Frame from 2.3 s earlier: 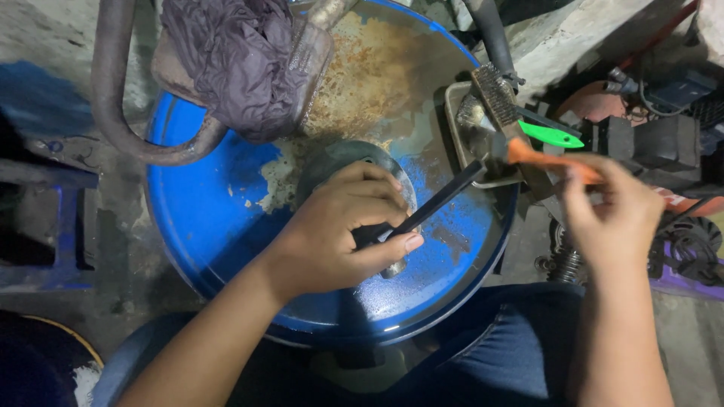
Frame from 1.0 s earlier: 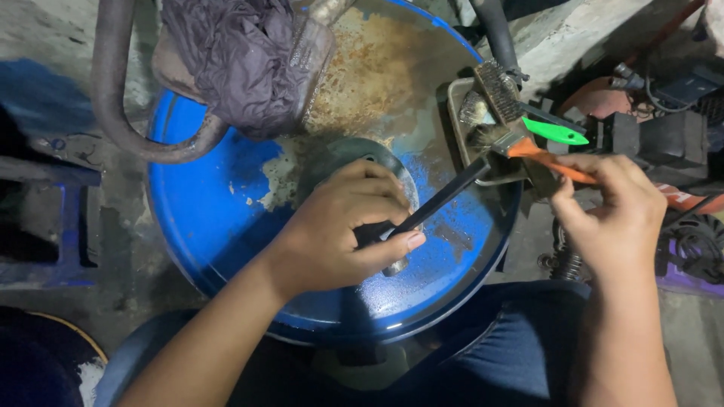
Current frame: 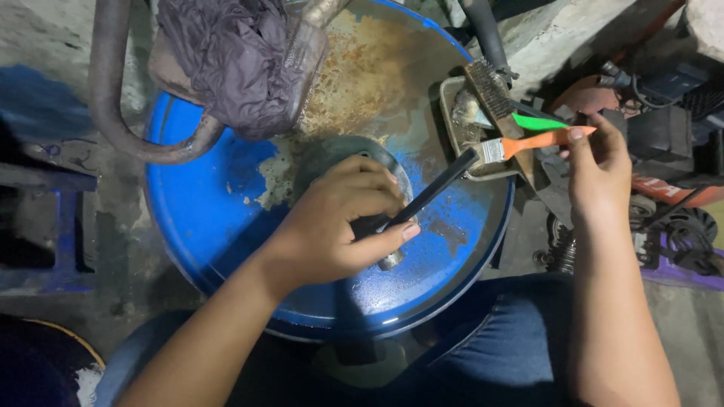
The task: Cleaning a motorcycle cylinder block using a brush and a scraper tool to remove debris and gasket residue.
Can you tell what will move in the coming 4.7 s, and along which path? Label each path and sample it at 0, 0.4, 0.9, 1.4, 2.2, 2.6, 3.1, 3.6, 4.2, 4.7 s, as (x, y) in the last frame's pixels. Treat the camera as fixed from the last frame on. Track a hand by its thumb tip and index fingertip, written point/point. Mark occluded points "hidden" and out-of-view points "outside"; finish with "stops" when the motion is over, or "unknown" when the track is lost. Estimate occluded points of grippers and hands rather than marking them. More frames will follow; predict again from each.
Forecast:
slim black scrubbing brush: (423, 198) (437, 212) (471, 222) (454, 228) (436, 230) (423, 239) (445, 219) (444, 230) (457, 222) (413, 243)
left hand: (418, 230)/(402, 239) (425, 237)/(410, 232) (415, 215)/(417, 207) (376, 181)/(386, 178) (385, 182)/(379, 164) (385, 182)/(380, 162) stops
right hand: (578, 129)/(589, 114) (493, 228)/(471, 211) (493, 201)/(480, 199) (478, 207)/(471, 213) (469, 206)/(459, 209) (444, 215)/(430, 219) (486, 188)/(475, 194) (482, 207)/(475, 208) (491, 199)/(482, 209) (431, 227)/(432, 233)

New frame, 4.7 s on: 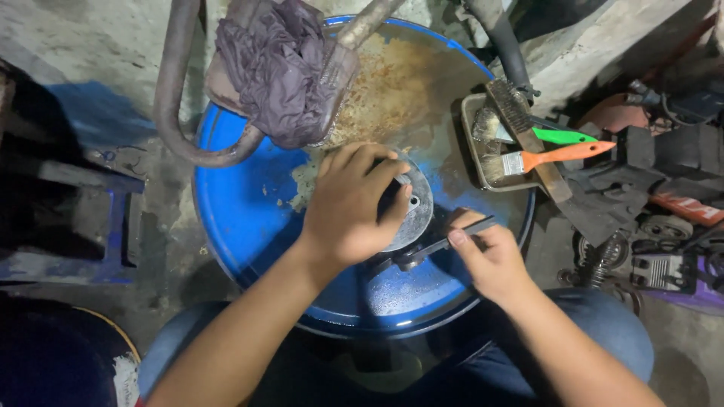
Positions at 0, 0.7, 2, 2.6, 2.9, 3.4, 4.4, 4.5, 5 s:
slim black scrubbing brush: (432, 249) (454, 235) (470, 222) (471, 216) (474, 218) (463, 226) (458, 228) (488, 208) (452, 236)
right hand: (450, 233)/(450, 239) (479, 212)/(476, 224) (502, 199)/(497, 207) (500, 195)/(492, 203) (503, 198)/(495, 205) (488, 204)/(483, 214) (479, 209)/(476, 214) (521, 190)/(510, 201) (467, 219)/(466, 224)

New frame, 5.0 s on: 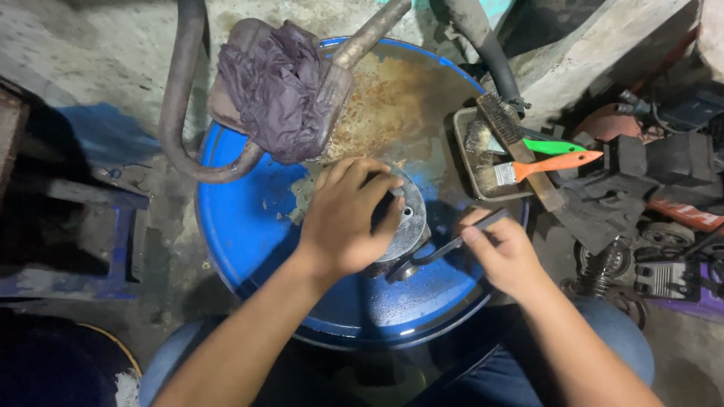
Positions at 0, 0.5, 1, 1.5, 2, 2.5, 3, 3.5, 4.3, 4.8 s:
slim black scrubbing brush: (447, 246) (479, 219) (446, 245) (476, 223) (439, 252) (467, 231) (440, 251) (470, 230) (443, 249) (460, 239)
right hand: (461, 230)/(461, 234) (500, 203)/(493, 215) (464, 225)/(460, 238) (505, 203)/(496, 223) (454, 233)/(453, 247) (496, 211)/(486, 225) (459, 233)/(454, 245) (498, 209)/(490, 229) (458, 227)/(457, 242) (476, 212)/(469, 229)

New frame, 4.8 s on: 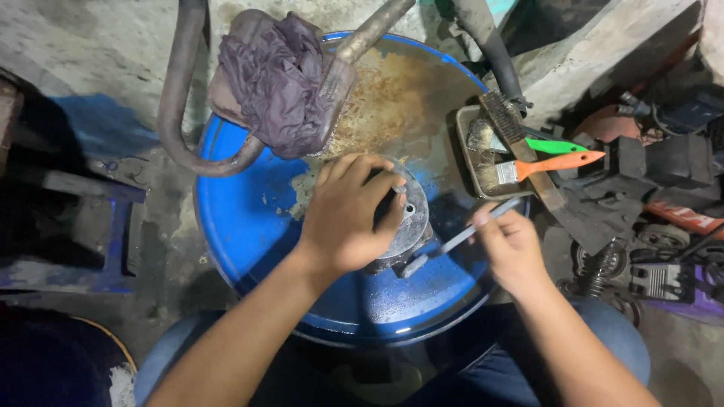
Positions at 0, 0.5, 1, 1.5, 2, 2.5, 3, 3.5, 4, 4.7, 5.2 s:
orange-handled paintbrush: (535, 167) (535, 167) (535, 167) (535, 167) (535, 167) (535, 167) (536, 167) (576, 164) (536, 170) (522, 182) (500, 236)
slim black scrubbing brush: (460, 237) (465, 231) (484, 231) (453, 237) (448, 247) (469, 254) (427, 220) (392, 208) (395, 203) (395, 199) (395, 197)
left hand: (400, 196)/(402, 183) (399, 196)/(401, 183) (397, 196)/(399, 184) (399, 195)/(401, 184) (410, 206)/(407, 189) (449, 269)/(432, 267) (412, 252)/(407, 241) (403, 237)/(409, 215) (406, 239)/(413, 220) stops
right hand: (478, 211)/(469, 228) (487, 208)/(479, 226) (508, 207)/(498, 221) (474, 212)/(466, 231) (468, 230)/(455, 231) (557, 226)/(515, 210) (573, 152)/(570, 151) (593, 172)/(588, 162) (543, 177)/(531, 171) (535, 191)/(527, 182) (516, 236)/(505, 246)

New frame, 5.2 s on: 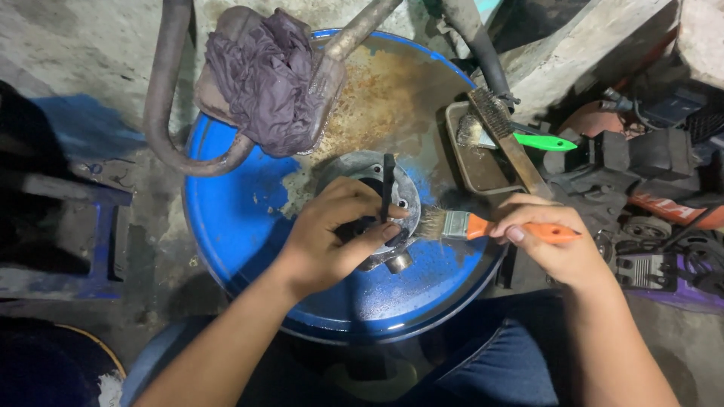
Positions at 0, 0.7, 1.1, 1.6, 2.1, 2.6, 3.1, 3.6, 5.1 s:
orange-handled paintbrush: (490, 228) (492, 243) (468, 265) (469, 268) (423, 275) (440, 272) (411, 282) (480, 269) (478, 263)
right hand: (505, 227)/(495, 238) (505, 243)/(495, 255) (480, 265)/(471, 274) (487, 268)/(474, 277) (437, 276)/(426, 284) (455, 273)/(444, 282) (418, 291)/(408, 286) (491, 273)/(482, 278) (489, 276)/(481, 273)

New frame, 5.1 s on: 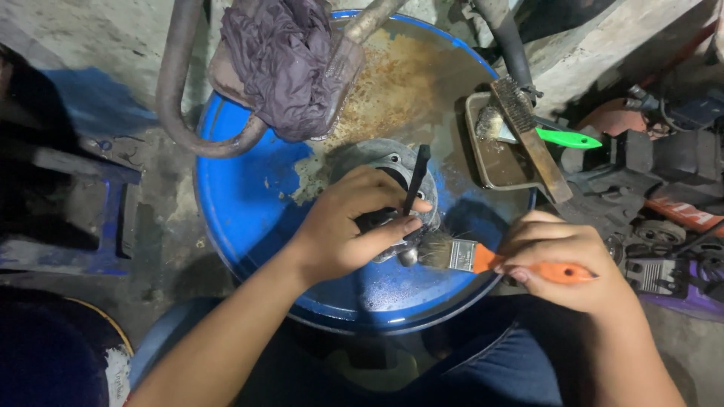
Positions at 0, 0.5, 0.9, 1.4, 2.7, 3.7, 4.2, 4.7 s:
orange-handled paintbrush: (497, 261) (505, 267) (501, 270) (496, 272) (515, 184) stops
slim black scrubbing brush: (415, 183) (416, 184) (415, 185) (416, 183) (421, 187) (459, 237) (464, 237) (449, 245)
left hand: (416, 224)/(427, 203) (417, 224)/(427, 204) (416, 223)/(427, 205) (417, 222)/(426, 206) (419, 227)/(432, 205) (393, 185)/(396, 156) stops
right hand: (509, 275)/(499, 271) (522, 277)/(503, 278) (518, 276)/(508, 284) (512, 278)/(501, 284) (517, 213)/(522, 183) (483, 223)/(474, 222) (493, 221)/(491, 220) (473, 230)/(468, 227)

